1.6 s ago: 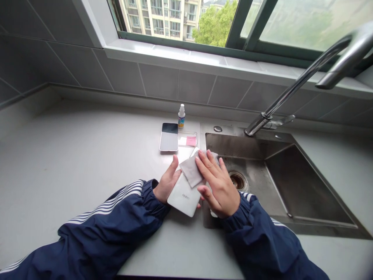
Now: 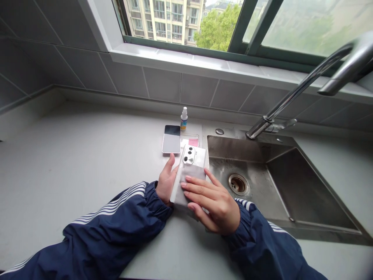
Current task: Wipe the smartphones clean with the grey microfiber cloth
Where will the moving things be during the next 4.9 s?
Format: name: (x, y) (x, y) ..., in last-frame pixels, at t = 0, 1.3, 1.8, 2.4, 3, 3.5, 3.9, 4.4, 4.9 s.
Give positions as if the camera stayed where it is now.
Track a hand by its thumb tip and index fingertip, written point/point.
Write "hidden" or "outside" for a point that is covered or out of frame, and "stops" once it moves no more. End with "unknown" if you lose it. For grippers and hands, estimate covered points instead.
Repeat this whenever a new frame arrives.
white Oppo smartphone: (189, 176) (189, 177) (189, 178) (189, 179) (191, 183) (192, 187) (193, 187) (194, 190) (195, 194)
grey microfiber cloth: (189, 189) (186, 190) (188, 190) (196, 176) (198, 169) (197, 172) (198, 170) (200, 170) (205, 174)
left hand: (174, 154)/(203, 160) (173, 154)/(204, 164) (174, 155)/(203, 162) (175, 155)/(203, 160) (179, 155)/(206, 163) (183, 158)/(206, 161) (184, 159)/(206, 162) (187, 161)/(211, 171) (190, 169)/(214, 186)
right hand: (192, 204)/(183, 195) (186, 220)/(177, 200) (189, 210)/(181, 192) (195, 196)/(189, 181) (201, 185)/(199, 163) (195, 190)/(194, 166) (197, 186)/(197, 163) (206, 180)/(203, 160) (219, 170)/(215, 165)

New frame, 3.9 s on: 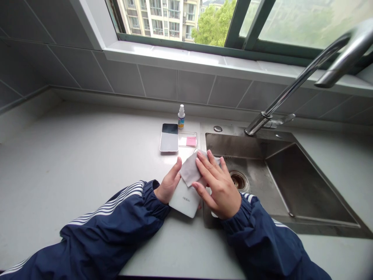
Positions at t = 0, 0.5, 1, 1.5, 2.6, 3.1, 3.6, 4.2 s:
white Oppo smartphone: (191, 184) (192, 188) (192, 192) (192, 193) (189, 183) (192, 189) (188, 182) (188, 178)
grey microfiber cloth: (196, 168) (198, 168) (203, 171) (202, 174) (199, 176) (201, 165) (190, 175) (195, 184)
left hand: (182, 157)/(204, 159) (185, 159)/(209, 168) (187, 166)/(212, 184) (187, 168)/(209, 193) (175, 154)/(207, 162) (180, 158)/(208, 170) (174, 153)/(204, 157) (174, 154)/(199, 157)
right hand: (195, 184)/(194, 160) (203, 177)/(200, 157) (216, 167)/(212, 162) (212, 169)/(208, 163) (205, 178)/(198, 171) (206, 173)/(207, 154) (189, 197)/(185, 175) (196, 195)/(189, 176)

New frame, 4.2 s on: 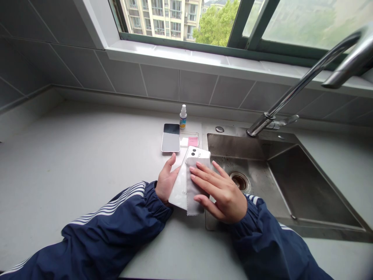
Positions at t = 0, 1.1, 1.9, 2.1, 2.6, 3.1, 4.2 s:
white Oppo smartphone: (190, 179) (187, 176) (193, 183) (193, 186) (193, 190) (189, 183) (191, 163)
grey microfiber cloth: (198, 185) (191, 192) (187, 185) (195, 177) (200, 173) (212, 164) (203, 211)
left hand: (176, 155)/(201, 157) (171, 153)/(200, 157) (181, 159)/(211, 167) (182, 161)/(210, 164) (184, 160)/(212, 174) (194, 162)/(199, 164) (187, 156)/(188, 149)
right hand: (198, 196)/(191, 177) (187, 219)/(181, 190) (184, 208)/(181, 179) (190, 197)/(190, 169) (212, 174)/(207, 159) (222, 163)/(219, 162) (193, 181)/(185, 182)

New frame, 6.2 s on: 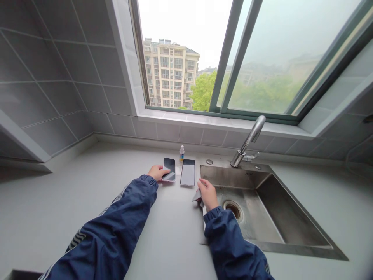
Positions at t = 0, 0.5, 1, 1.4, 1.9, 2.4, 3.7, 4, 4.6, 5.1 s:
smartphone with black screen and pale rim: (169, 170) (175, 182) (183, 196) (183, 196) (181, 196) (182, 195) (183, 193) (181, 190) (179, 189) (181, 192)
grey microfiber cloth: (198, 198) (195, 190) (193, 183) (186, 190) (181, 192) (181, 197) (184, 171) (180, 179) (175, 190) (176, 195)
left hand: (169, 167)/(168, 168) (175, 180)/(178, 176) (182, 187)/(186, 184) (182, 188)/(187, 185) (177, 184)/(190, 185) (175, 182)/(186, 183) (174, 180)/(184, 177) (169, 180)/(182, 178) (164, 178)/(180, 179) (169, 178)/(183, 181)
right hand: (197, 181)/(198, 180) (204, 183)/(203, 180) (203, 186)/(201, 183) (193, 199)/(188, 187) (176, 212)/(178, 190) (175, 219)/(173, 199) (180, 189)/(183, 172) (174, 199)/(176, 179) (172, 204)/(175, 182) (173, 203)/(175, 185)

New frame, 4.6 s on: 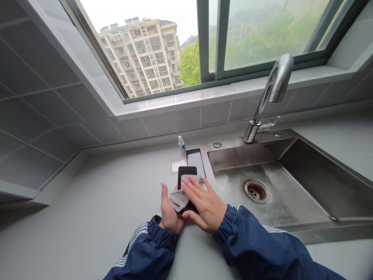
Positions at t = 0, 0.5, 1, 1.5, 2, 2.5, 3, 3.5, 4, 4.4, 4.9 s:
smartphone with black screen and pale rim: (188, 191) (191, 194) (193, 197) (192, 197) (193, 194) (190, 194) (193, 195) (191, 194) (193, 195) (193, 196) (188, 192)
grey microfiber cloth: (183, 195) (186, 201) (188, 192) (190, 190) (187, 203) (188, 207) (189, 196) (189, 200) (191, 196) (190, 194) (188, 199)
left hand: (166, 183)/(187, 177) (172, 181)/(191, 178) (174, 182)/(192, 177) (174, 182)/(193, 177) (172, 182)/(193, 179) (170, 182)/(192, 177) (173, 182)/(192, 176) (173, 181)/(193, 177) (175, 182)/(193, 176) (176, 181)/(194, 176) (170, 180)/(191, 177)
right hand: (184, 213)/(181, 185) (185, 212)/(181, 188) (188, 202)/(185, 182) (189, 199)/(187, 179) (186, 209)/(181, 191) (184, 216)/(180, 197) (188, 202)/(185, 182) (186, 209)/(183, 189) (188, 203)/(185, 182) (189, 202)/(187, 181) (185, 224)/(179, 215)

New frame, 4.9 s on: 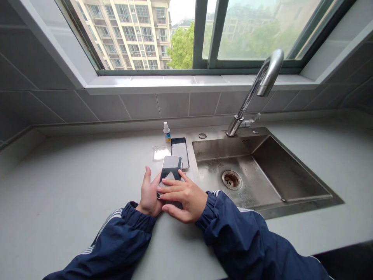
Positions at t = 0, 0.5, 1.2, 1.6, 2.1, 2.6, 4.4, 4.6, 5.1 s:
grey microfiber cloth: (170, 185) (172, 179) (173, 183) (170, 192) (173, 184) (179, 174) (153, 195) (153, 193) (158, 189)
left hand: (151, 166)/(173, 164) (156, 168)/(178, 163) (156, 167)/(178, 164) (153, 166)/(178, 164) (151, 167)/(174, 164) (156, 167)/(179, 164) (156, 168)/(178, 171) stops
right hand: (164, 209)/(158, 201) (172, 185)/(170, 164) (168, 191)/(166, 171) (164, 204)/(159, 188) (170, 195)/(164, 192) (178, 177)/(177, 159) (164, 219)/(155, 207) (166, 211)/(159, 205) (165, 204)/(155, 187)

